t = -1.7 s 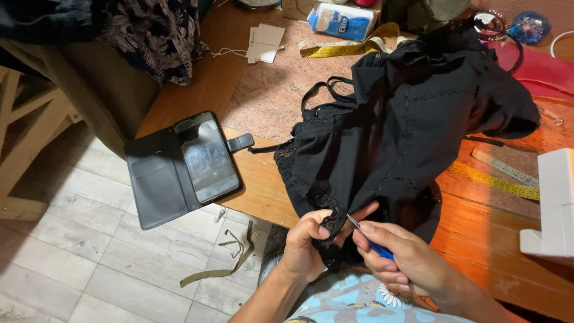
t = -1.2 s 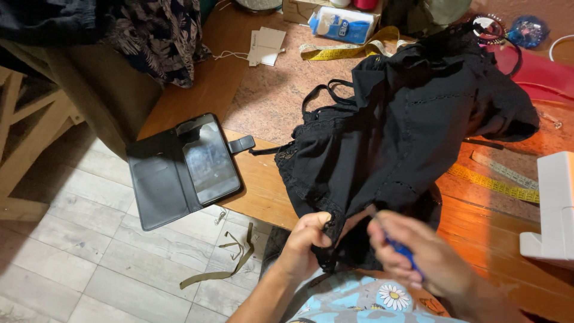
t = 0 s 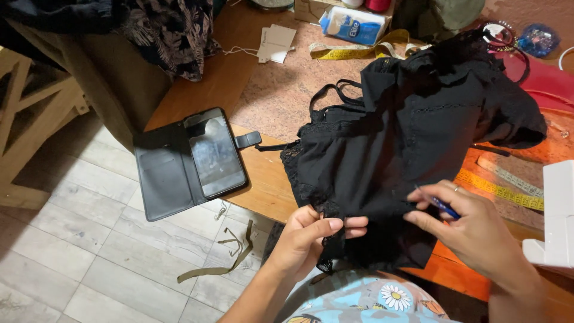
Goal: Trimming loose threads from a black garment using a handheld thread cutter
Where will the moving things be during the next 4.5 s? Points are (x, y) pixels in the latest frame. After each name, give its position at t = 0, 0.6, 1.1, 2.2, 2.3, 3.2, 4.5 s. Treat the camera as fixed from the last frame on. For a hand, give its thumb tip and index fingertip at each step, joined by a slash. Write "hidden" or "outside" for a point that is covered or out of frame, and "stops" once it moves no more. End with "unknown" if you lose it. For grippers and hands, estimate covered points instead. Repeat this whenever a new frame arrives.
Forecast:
blue-handled thread cutter: (438, 203) (369, 242) (367, 242) (362, 237) (362, 237) (364, 245) (364, 243)
left hand: (340, 224)/(355, 220) (337, 228)/(324, 233) (337, 228)/(323, 234) (335, 228)/(321, 233) (335, 228)/(322, 232) (326, 233)/(302, 238) (327, 232)/(298, 237)
right hand: (408, 217)/(411, 201) (363, 227)/(358, 251) (361, 226)/(356, 250) (357, 227)/(360, 248) (358, 227)/(359, 249) (357, 231)/(359, 256) (356, 228)/(359, 254)

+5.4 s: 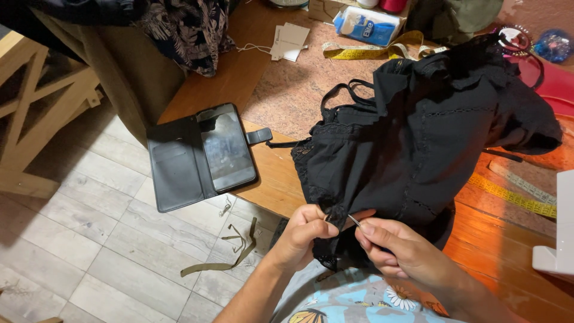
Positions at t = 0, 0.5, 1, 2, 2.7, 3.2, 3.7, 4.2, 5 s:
black lace-trimmed garment: (416, 145) (416, 145) (414, 145) (413, 145) (414, 144) (413, 144) (402, 143) stops
blue-handled thread cutter: (370, 238) (380, 232) (362, 238) (397, 202) (393, 214) (411, 221) (375, 251) (358, 233) (356, 232)
left hand: (336, 230)/(311, 233) (320, 236)/(311, 236) (318, 240)/(308, 234) (345, 221)/(353, 212) (336, 213)/(340, 226) (328, 213)/(327, 219) (324, 219)/(323, 211) (323, 217)/(308, 217) (324, 220)/(310, 216)
right hand: (362, 225)/(369, 248) (374, 217)/(373, 242) (354, 223)/(357, 251) (362, 221)/(381, 193) (362, 240)/(381, 206) (382, 240)/(391, 222) (356, 228)/(357, 252) (350, 218)/(352, 244) (348, 219)/(352, 242)

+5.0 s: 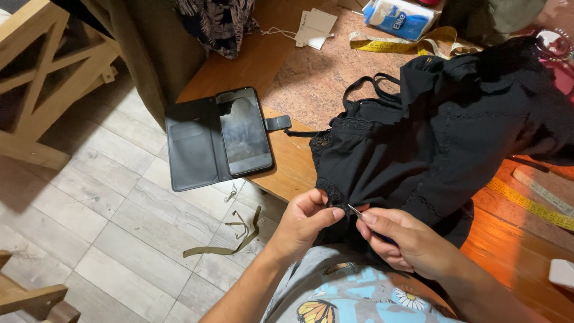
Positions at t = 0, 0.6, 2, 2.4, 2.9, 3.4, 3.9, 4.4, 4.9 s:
blue-handled thread cutter: (373, 228) (372, 226) (366, 230) (367, 231) (359, 231) (358, 230) (359, 230) (360, 231) (403, 215)
left hand: (341, 213)/(326, 209) (338, 215)/(324, 211) (329, 217)/(324, 215) (317, 219)/(323, 217) (317, 221)/(315, 221) (319, 221)/(313, 221) (319, 223)/(313, 221) (317, 223)/(314, 222) (319, 224)/(350, 204)
right hand: (365, 214)/(368, 238) (365, 213)/(367, 237) (355, 215)/(360, 239) (358, 215)/(361, 240) (349, 214)/(353, 240) (347, 214)/(353, 239) (349, 214)/(354, 239) (349, 214)/(354, 239) (363, 229)/(381, 203)

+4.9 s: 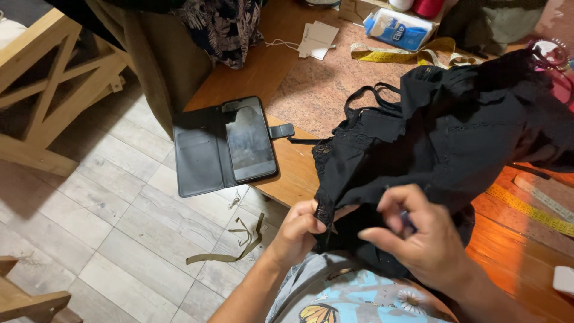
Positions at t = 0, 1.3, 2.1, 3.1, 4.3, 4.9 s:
black lace-trimmed garment: (433, 147) (450, 154) stops
blue-handled thread cutter: (405, 221) (484, 243) (450, 210) (415, 236) (409, 233) (418, 241)
left hand: (323, 229)/(353, 210) (412, 226)/(393, 206) (394, 202)/(385, 202) (394, 201)/(382, 207) (390, 201)/(383, 205) (386, 205)/(361, 207)
right hand: (366, 234)/(383, 209) (445, 239)/(452, 237) (438, 204)/(425, 198) (414, 220)/(402, 242) (406, 219)/(403, 239) (415, 223)/(407, 247)

